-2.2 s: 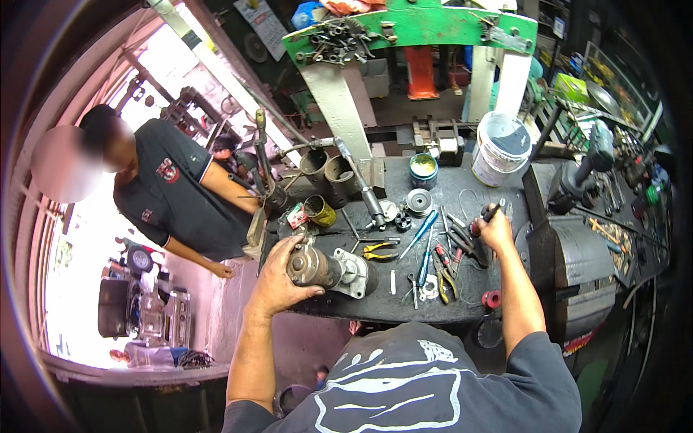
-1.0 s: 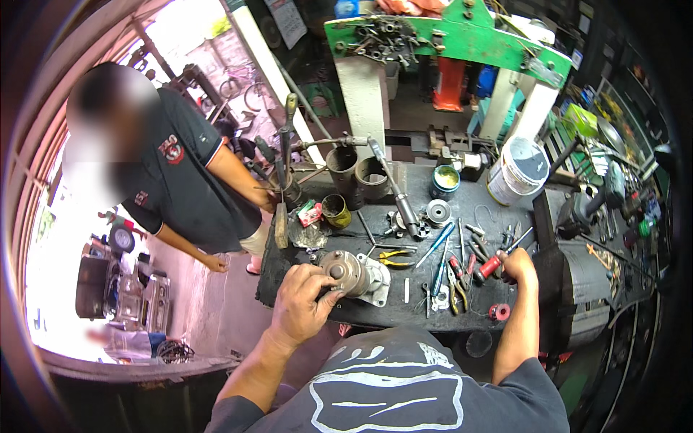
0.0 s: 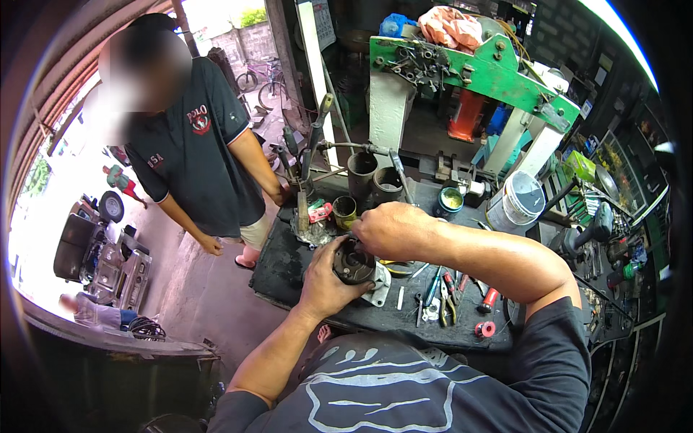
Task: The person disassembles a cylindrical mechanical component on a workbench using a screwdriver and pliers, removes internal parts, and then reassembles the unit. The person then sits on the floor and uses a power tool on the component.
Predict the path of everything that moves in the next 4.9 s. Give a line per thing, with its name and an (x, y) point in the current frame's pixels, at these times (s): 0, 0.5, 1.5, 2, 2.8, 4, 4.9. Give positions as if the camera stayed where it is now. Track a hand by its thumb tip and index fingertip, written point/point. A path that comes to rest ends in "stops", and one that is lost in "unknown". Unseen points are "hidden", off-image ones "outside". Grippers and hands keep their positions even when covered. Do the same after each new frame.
metal starter motor: (363, 273) (362, 268) (358, 272) (358, 272) (358, 272) (379, 250) (380, 249)
motor end cap with long bolts: (353, 260) (353, 252) (248, 278) (266, 277) (284, 254) stops
left hand: (369, 285)/(344, 236) (372, 276)/(346, 219) (237, 270)/(243, 264) (267, 263)/(268, 260) (292, 278)/(282, 250) (378, 258)/(351, 228) (377, 255)/(353, 226)
right hand: (369, 245)/(366, 239) (369, 236)/(349, 223) (412, 316)/(410, 304) (394, 337)/(393, 326) (364, 315)/(399, 291) (366, 268)/(378, 240) (368, 267)/(380, 242)

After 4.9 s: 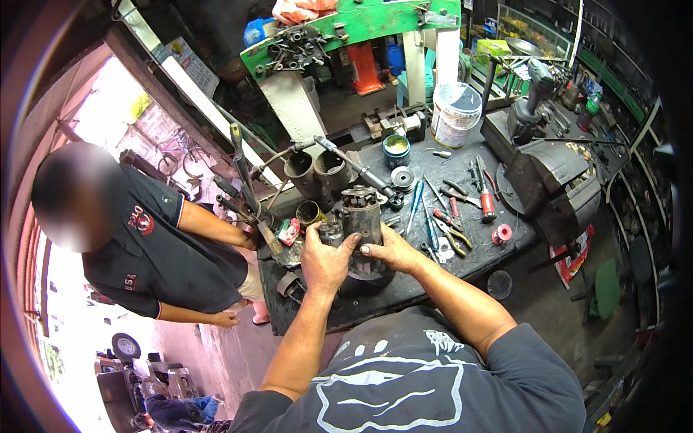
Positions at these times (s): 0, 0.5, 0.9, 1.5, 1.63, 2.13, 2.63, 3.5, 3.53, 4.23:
metal starter motor: (360, 227) (362, 225) (364, 226) (363, 230) (363, 230) (361, 233) (361, 233) (350, 256) (349, 257) (366, 274)
left hand: (360, 235)/(324, 224) (362, 234)/(326, 224) (361, 236)/(328, 225) (361, 247)/(325, 235) (362, 247)/(325, 236) (361, 249)/(324, 237) (361, 249)/(323, 237) (357, 280)/(327, 266) (356, 284)/(326, 272) (392, 296)/(358, 283)
right hand: (360, 251)/(357, 223) (364, 248)/(358, 224) (365, 249)/(360, 225) (365, 262)/(363, 229) (364, 263)/(363, 229) (362, 264)/(361, 229) (362, 265)/(362, 228) (362, 290)/(355, 233) (363, 292)/(354, 235) (394, 278)/(365, 254)

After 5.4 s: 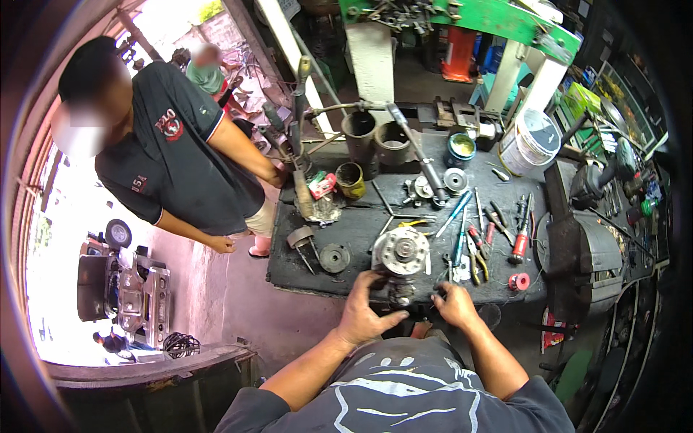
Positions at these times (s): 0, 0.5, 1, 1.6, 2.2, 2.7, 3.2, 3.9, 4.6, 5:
metal starter motor: (402, 258) (398, 262) (389, 254) (383, 254) (391, 256) (391, 256) (391, 256) (391, 256) (391, 256) (401, 247)
silver combination wrench: (480, 210) (480, 210) (480, 210) (480, 210) (480, 210) (480, 210) (480, 210) (476, 198) (476, 311) (428, 297)
left hand: (405, 316)/(378, 272) (378, 312)/(367, 270) (393, 306)/(358, 250) (387, 290)/(345, 273) (425, 338)/(395, 315) (420, 328)/(402, 309) (480, 315)/(461, 300) (467, 214)/(459, 208) (437, 333)/(424, 321) (426, 284)/(368, 257)
right hand: (433, 297)/(438, 288) (405, 313)/(412, 305) (475, 301)/(481, 284) (543, 303)/(544, 284) (505, 347)/(507, 334) (535, 352)/(540, 344) (552, 336)/(558, 326) (542, 363)/(544, 358) (476, 319)/(468, 308) (438, 304)/(443, 310)

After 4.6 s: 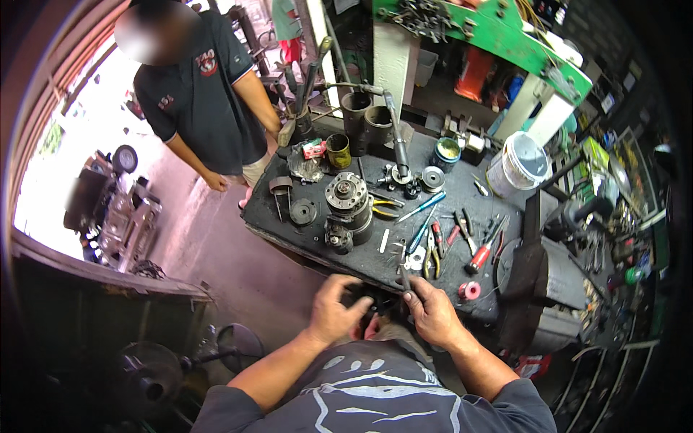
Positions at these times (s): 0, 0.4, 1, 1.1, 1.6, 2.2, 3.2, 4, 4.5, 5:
metal starter motor: (348, 206) (356, 205) (361, 212) (361, 211) (364, 212) (365, 210) (365, 211) (359, 211) (353, 210) (350, 214)
silver combination wrench: (406, 284) (363, 252) (359, 268) (368, 269) (380, 239) (368, 255) (373, 253) (403, 225) hidden hidden
left hand: (367, 300)/(358, 282) (370, 248)/(325, 205) (369, 250)/(335, 203) (369, 250)/(333, 203) (362, 249)/(337, 202) (361, 249)/(338, 200) (362, 251)/(339, 201) (334, 247)/(328, 207) (333, 228)/(335, 226) (327, 232)/(325, 228)
right hand: (407, 296)/(402, 283) (371, 263)/(377, 275) (357, 267)/(359, 286) (364, 271)/(367, 286) (375, 246)/(389, 249) (361, 256)/(374, 269) (369, 258)/(383, 267) (372, 244)/(397, 201) (350, 238)/(368, 184) (351, 241)/(362, 187)

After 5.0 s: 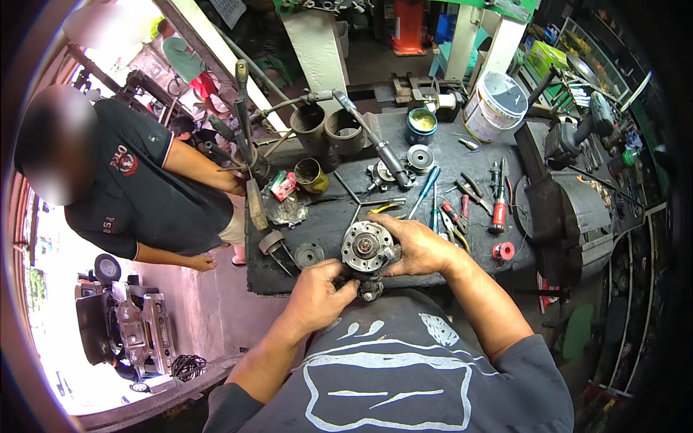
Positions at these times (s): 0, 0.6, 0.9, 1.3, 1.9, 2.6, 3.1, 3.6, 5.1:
metal starter motor: (368, 251) (370, 255) (370, 255) (373, 254) (360, 245) (368, 242) (378, 225) (373, 230) (361, 227)
yellow-and-black long-nose pliers: (454, 232) (454, 232) (454, 232) (452, 229) (450, 224) (473, 263) (451, 301) (427, 278) (457, 293)
left hand: (355, 283)/(350, 278) (356, 291)/(352, 280) (352, 292)/(349, 282) (359, 297)/(356, 276) (348, 281)/(345, 263) (359, 261)/(375, 230) (377, 249)/(358, 218) (380, 256)/(372, 222) (370, 253)/(372, 225)
right hand: (382, 277)/(366, 216) (385, 283)/(367, 225) (383, 281)/(365, 223) (433, 235)/(438, 206) (450, 251)/(454, 233) (477, 283)/(477, 266) (442, 323)/(456, 327) (426, 296)/(426, 299) (470, 319)/(452, 304)

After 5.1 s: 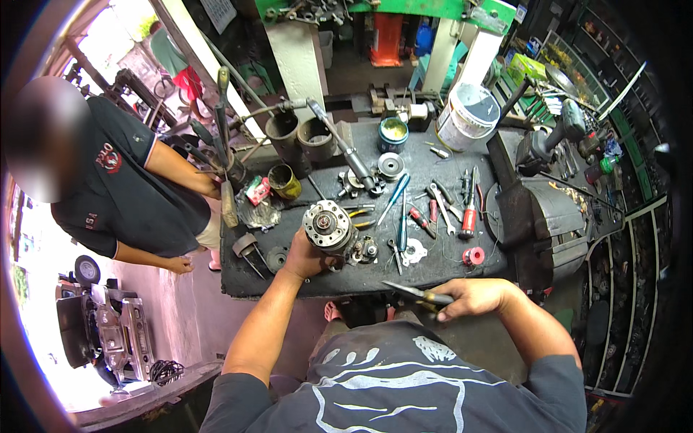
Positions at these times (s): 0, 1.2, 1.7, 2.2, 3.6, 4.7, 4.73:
metal starter motor: (330, 232) (328, 227) (328, 225) (321, 230) (342, 274) (330, 239) (329, 239)
red-handled impact screwdriver: (470, 211) (470, 211) (470, 211) (470, 211) (351, 201) (432, 217) (432, 217)
yellow-and-black long-nose pliers: (426, 296) (424, 229) stops
left hand: (340, 256)/(341, 230) (351, 245)/(327, 205) (347, 238)/(322, 202) (340, 249)/(318, 208) (352, 293)/(346, 245) (346, 260)/(329, 213) (346, 259)/(329, 212)
right hand: (437, 320)/(419, 306) (322, 218)/(329, 205) (369, 271)/(380, 211) (385, 257)/(391, 221) (333, 223)/(332, 189) (435, 233)/(448, 217) (433, 235)/(446, 217)

